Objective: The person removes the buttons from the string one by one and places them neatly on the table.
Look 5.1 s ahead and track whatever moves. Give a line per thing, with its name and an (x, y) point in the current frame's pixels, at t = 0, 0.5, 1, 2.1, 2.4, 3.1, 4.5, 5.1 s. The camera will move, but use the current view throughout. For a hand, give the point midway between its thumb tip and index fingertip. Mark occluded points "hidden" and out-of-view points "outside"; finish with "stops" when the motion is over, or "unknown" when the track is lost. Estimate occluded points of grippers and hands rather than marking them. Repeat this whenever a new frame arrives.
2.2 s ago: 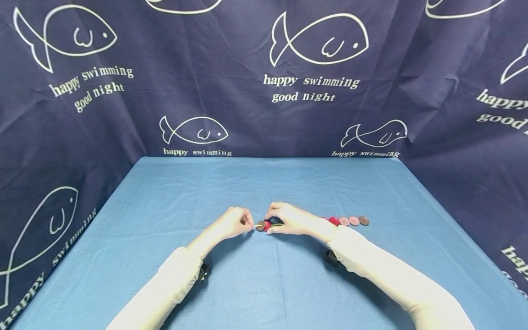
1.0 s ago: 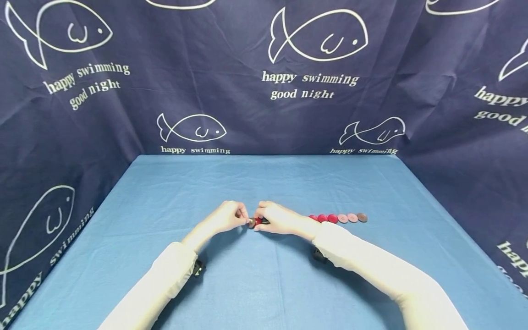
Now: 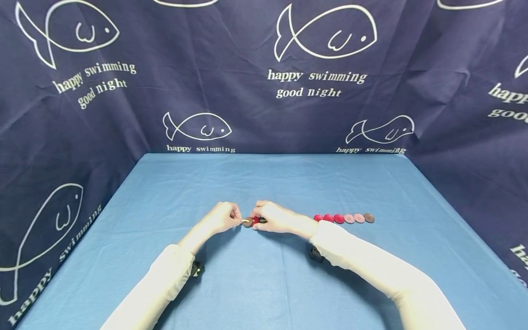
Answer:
red button: (255, 221) (258, 220) (261, 222) (268, 221) (269, 221) (274, 221) (283, 220) (286, 220)
right hand: (257, 226) (260, 224) (265, 226) (271, 225) (272, 224) (278, 225) (287, 223) (290, 224)

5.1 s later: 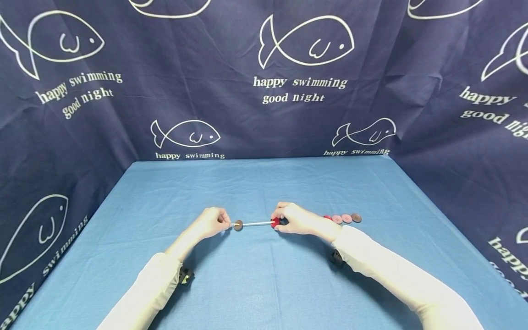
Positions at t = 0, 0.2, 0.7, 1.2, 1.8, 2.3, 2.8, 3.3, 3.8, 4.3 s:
red button: (275, 223) (276, 222) (277, 222) (279, 222) (283, 222) (284, 221) (286, 220) (290, 221) (293, 220) (294, 220)
right hand: (278, 226) (279, 226) (280, 225) (283, 226) (286, 225) (287, 224) (289, 222) (294, 223) (297, 223) (298, 223)

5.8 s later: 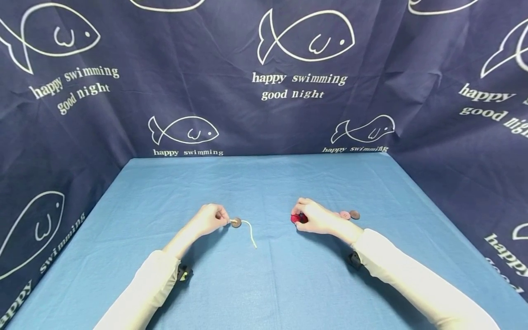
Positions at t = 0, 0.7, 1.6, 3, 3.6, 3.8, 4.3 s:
right hand: (300, 221) (297, 219) (280, 212) (258, 215) (249, 218) (247, 219) (243, 221)

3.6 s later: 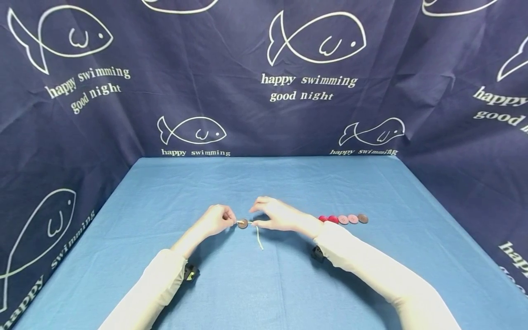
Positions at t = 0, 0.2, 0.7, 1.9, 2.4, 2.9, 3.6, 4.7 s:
right hand: (256, 220) (254, 220) (250, 223) (244, 225) (244, 227) (244, 229) (245, 229) (249, 227)

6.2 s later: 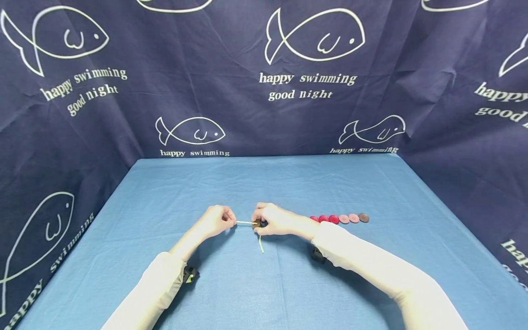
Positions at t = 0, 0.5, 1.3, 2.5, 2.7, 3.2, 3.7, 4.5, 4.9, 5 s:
brown button: (257, 225) (260, 223) (266, 222) (272, 222) (274, 221) (276, 221) (278, 222) stops
right hand: (259, 230) (263, 228) (268, 228) (276, 227) (277, 225) (279, 226) (282, 227) stops

